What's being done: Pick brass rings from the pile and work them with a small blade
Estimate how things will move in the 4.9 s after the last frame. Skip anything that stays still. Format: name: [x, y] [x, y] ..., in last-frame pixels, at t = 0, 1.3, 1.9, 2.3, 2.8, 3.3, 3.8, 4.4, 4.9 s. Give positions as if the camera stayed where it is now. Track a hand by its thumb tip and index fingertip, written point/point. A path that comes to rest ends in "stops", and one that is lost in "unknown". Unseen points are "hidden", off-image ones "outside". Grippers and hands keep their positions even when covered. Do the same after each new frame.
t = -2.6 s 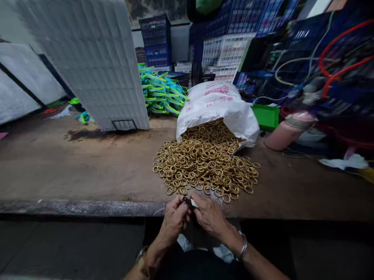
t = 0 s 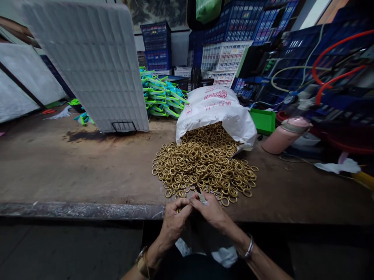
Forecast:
small blade with white-wrapped handle: [201, 195] [192, 207] [196, 194] [198, 194] [211, 199] [208, 196] [211, 195] [200, 205] [202, 208]
left hand: [193, 205]/[193, 210] [189, 209]/[187, 215] unknown
right hand: [191, 199]/[193, 203] [201, 208]/[195, 206] [202, 197]/[198, 194] [206, 197]/[200, 195] [202, 203]/[204, 208] [200, 198]/[202, 203] [204, 197]/[203, 202] [208, 208]/[200, 207] [208, 214]/[200, 212]

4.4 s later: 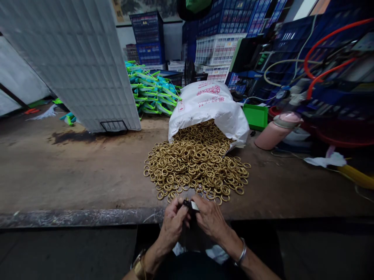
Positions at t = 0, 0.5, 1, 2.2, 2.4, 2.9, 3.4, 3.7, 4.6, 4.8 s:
small blade with white-wrapped handle: [192, 205] [194, 209] [201, 193] [199, 199] [197, 197] [198, 195] [192, 206] [189, 206] [185, 187] [184, 185]
brass ring: hidden hidden hidden [188, 201] [187, 199] [187, 203] [184, 203] [180, 204] hidden hidden
left hand: [189, 204]/[187, 208] [189, 210]/[187, 216] [189, 213]/[193, 221] [189, 202]/[187, 211] [187, 202]/[186, 211] [184, 202]/[187, 211] [182, 202]/[182, 207] [183, 203]/[182, 208] [175, 206]/[179, 213] [174, 205]/[178, 207]
right hand: [200, 209]/[193, 208] [200, 214]/[192, 213] [207, 196]/[200, 187] [190, 197]/[189, 197] [189, 197]/[189, 202] [189, 197]/[189, 204] [193, 207]/[189, 210] [195, 210]/[187, 209] [193, 191]/[186, 184] [193, 188]/[186, 183]

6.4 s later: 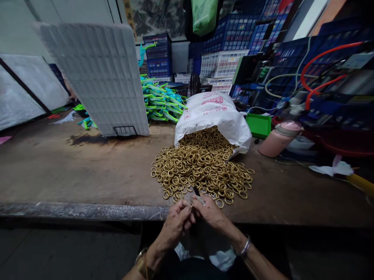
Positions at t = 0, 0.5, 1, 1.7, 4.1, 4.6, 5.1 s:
small blade with white-wrapped handle: [199, 196] [200, 203] [194, 208] [191, 193] hidden hidden hidden
left hand: [189, 205]/[192, 213] [189, 203]/[188, 208] [189, 205]/[188, 209] [179, 210]/[183, 212] unknown
right hand: [191, 198]/[194, 207] [196, 203]/[196, 208] [202, 216]/[193, 210] [196, 196]/[192, 193] unknown

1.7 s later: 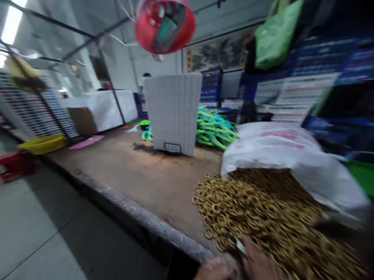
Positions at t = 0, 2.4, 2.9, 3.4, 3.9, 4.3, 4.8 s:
small blade with white-wrapped handle: [238, 244] hidden hidden hidden [276, 257] [253, 269] [255, 262]
brass ring: hidden hidden hidden hidden [249, 259] [247, 257] [256, 272]

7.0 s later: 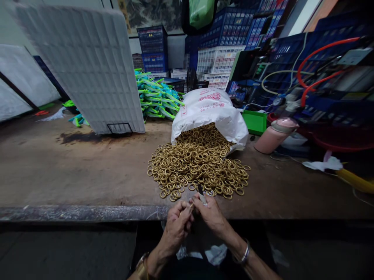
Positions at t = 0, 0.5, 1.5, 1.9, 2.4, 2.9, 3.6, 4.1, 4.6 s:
small blade with white-wrapped handle: [202, 196] [193, 207] [196, 200] [192, 210] [192, 189] [187, 182] [199, 188] [195, 189] [192, 191]
handful of brass rings: hidden hidden hidden hidden [177, 228] [174, 221] hidden hidden hidden
left hand: [191, 206]/[190, 213] [188, 203]/[186, 209] [190, 210]/[191, 221] [186, 208]/[186, 216] [179, 208]/[186, 219] [175, 204]/[178, 209] [184, 194]/[184, 195] [184, 197]/[185, 204] [182, 199]/[182, 208]
right hand: [194, 197]/[194, 203] [200, 212]/[192, 210] [201, 206]/[196, 207] [200, 217]/[191, 214] [201, 195]/[193, 189] [195, 185]/[191, 179] [188, 192]/[191, 196] [186, 192]/[187, 198] [184, 195]/[185, 199]

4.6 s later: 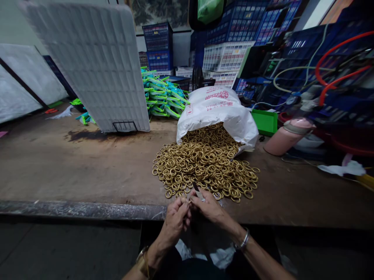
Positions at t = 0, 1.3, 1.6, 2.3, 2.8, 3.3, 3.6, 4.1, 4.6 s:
small blade with white-wrapped handle: [199, 193] [201, 193] [199, 191] [203, 189] [201, 186] [206, 186] [203, 190] [198, 195] [193, 204]
brass ring: hidden hidden hidden hidden hidden [194, 193] [192, 203] [188, 201] [186, 202]
left hand: [189, 201]/[188, 210] [186, 204]/[187, 212] [181, 201]/[184, 204] [185, 200]/[184, 206] [187, 202]/[185, 210] [192, 202]/[193, 192] [191, 203]/[196, 202] [188, 201]/[190, 210] [187, 201]/[187, 208]
right hand: [190, 197]/[191, 201] [207, 198]/[201, 195] [202, 193]/[200, 188] [207, 191]/[203, 188] [204, 188]/[202, 187] [196, 192]/[196, 190] [193, 197]/[194, 197] [189, 197]/[190, 202] [200, 209]/[192, 208]

